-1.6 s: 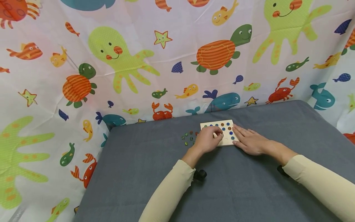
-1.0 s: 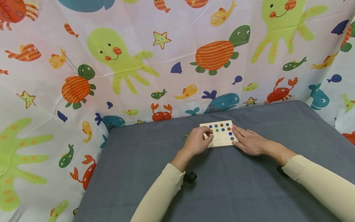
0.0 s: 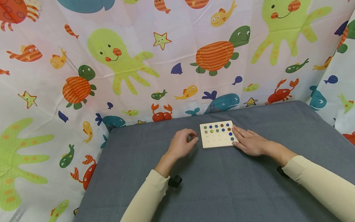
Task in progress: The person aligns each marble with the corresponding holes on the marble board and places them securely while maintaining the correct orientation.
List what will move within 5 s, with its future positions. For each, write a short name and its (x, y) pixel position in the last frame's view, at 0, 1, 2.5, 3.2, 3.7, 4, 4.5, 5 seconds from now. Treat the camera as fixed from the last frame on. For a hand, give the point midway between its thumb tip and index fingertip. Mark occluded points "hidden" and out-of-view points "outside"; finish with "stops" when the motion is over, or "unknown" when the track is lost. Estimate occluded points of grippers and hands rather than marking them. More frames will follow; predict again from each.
left hand: (199, 137) (187, 142) (189, 144) stops

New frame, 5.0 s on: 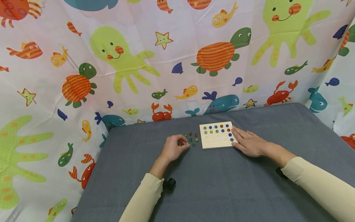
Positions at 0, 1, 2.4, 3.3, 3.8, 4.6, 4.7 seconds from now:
yellow-green glass marble: (189, 144) (193, 143) (200, 141) (205, 139) (207, 139) (212, 139) (213, 139)
left hand: (190, 143) (194, 142) (203, 141) (207, 140) (210, 139) (214, 139) (215, 139)

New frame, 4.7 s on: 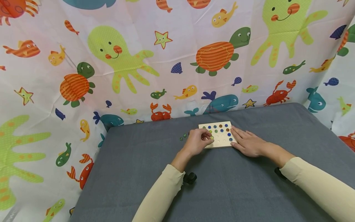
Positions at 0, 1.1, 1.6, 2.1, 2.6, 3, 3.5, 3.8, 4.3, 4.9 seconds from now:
yellow-green glass marble: (212, 138) (218, 137) (220, 136) (221, 136) stops
left hand: (214, 138) (220, 137) (222, 136) stops

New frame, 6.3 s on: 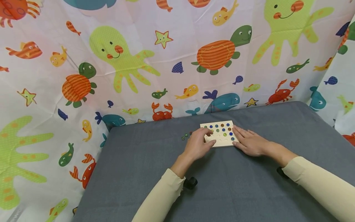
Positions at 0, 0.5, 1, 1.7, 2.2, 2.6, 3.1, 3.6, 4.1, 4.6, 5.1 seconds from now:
left hand: (216, 137) (201, 139) (195, 142) (196, 143) (197, 143) (197, 143) (197, 144) (197, 144) (198, 143) (200, 142) (201, 142)

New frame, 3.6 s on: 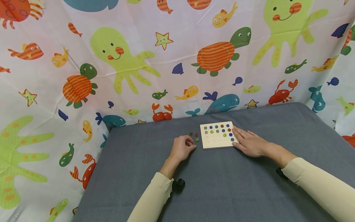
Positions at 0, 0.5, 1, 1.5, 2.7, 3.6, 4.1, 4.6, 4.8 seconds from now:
clear green glass marble: (195, 145) (196, 145) (198, 144) (199, 144) (207, 142) (212, 141) (215, 140) (218, 139) (219, 140)
left hand: (196, 144) (197, 143) (199, 142) (201, 142) (209, 141) (214, 141) (217, 140) (220, 140) (221, 140)

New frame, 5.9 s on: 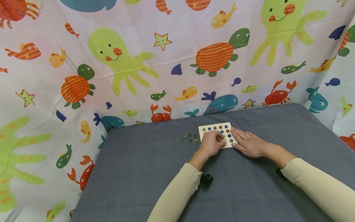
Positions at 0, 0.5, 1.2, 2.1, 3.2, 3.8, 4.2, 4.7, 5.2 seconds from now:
left hand: (226, 140) (227, 140) (227, 140) (222, 140) (205, 143) (195, 141) stops

